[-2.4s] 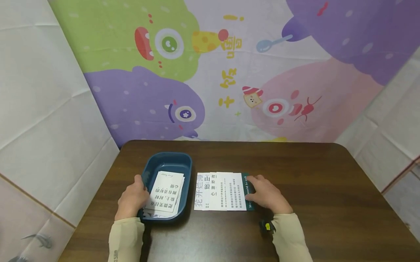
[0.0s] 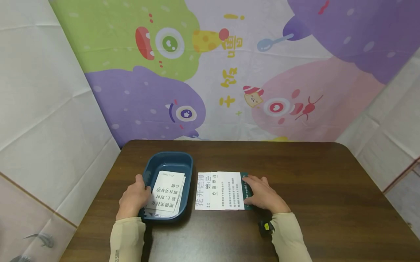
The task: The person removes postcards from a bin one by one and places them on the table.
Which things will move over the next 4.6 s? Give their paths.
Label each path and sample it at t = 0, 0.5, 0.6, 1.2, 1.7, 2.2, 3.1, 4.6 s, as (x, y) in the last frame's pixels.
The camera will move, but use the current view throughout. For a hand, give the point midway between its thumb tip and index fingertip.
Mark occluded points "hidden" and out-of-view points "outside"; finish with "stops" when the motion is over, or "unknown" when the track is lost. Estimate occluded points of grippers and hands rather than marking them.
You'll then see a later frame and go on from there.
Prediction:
white postcard with four lines of bold text: (168, 191) (168, 191) (168, 191) (168, 191) (168, 191) (168, 190) (166, 190) (219, 173)
right hand: (239, 186) (239, 186) (239, 186) (239, 186) (177, 194) (163, 196) (159, 192) (225, 166)

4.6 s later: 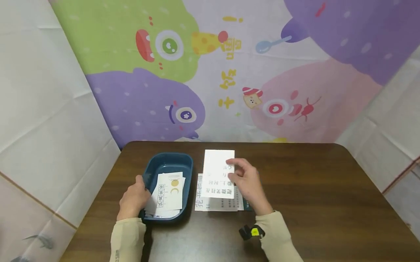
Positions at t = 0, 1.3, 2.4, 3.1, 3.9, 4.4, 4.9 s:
white postcard with four lines of bold text: (219, 174) (249, 189) (248, 191) (244, 191) stops
right hand: (225, 166) (248, 181) (249, 187) (244, 187) (242, 188) (242, 187) (223, 186)

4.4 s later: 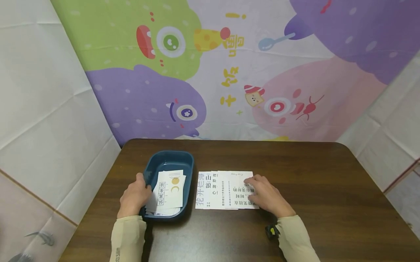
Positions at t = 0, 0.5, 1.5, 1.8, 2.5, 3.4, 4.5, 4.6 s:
white postcard with gold sun and moon: (171, 189) (171, 189) (171, 189) (171, 189) (171, 189) (169, 190) (165, 181) (172, 179)
right hand: (243, 186) (223, 185) (225, 174) (222, 174) (196, 182) (163, 189) (172, 177) (179, 175)

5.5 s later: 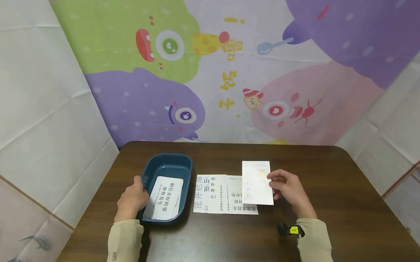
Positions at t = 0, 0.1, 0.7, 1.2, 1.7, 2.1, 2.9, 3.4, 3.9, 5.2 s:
white postcard with gold sun and moon: (257, 183) (255, 187) (251, 196) (252, 196) (250, 195) stops
right hand: (263, 179) (260, 181) (257, 187) (247, 191) (246, 190) (244, 190) (242, 190) (211, 188) (161, 194) (162, 195)

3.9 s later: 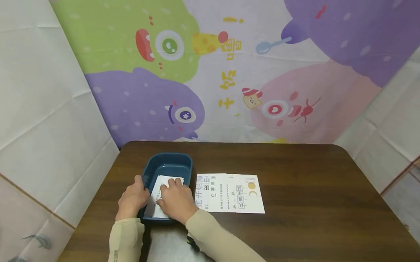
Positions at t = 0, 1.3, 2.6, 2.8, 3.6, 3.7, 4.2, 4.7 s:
right hand: (162, 193) (162, 194) (162, 191) (161, 190) (164, 177) (164, 176) (166, 179) (160, 180)

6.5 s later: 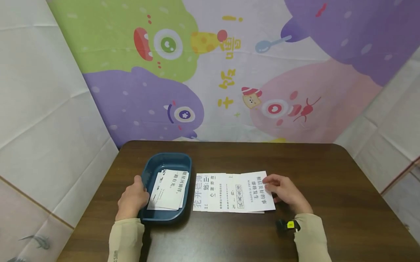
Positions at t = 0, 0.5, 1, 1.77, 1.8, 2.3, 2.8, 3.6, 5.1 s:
right hand: (259, 181) (259, 190) (257, 186) (256, 187) (256, 187) (256, 187) (255, 187) (227, 178) (162, 194)

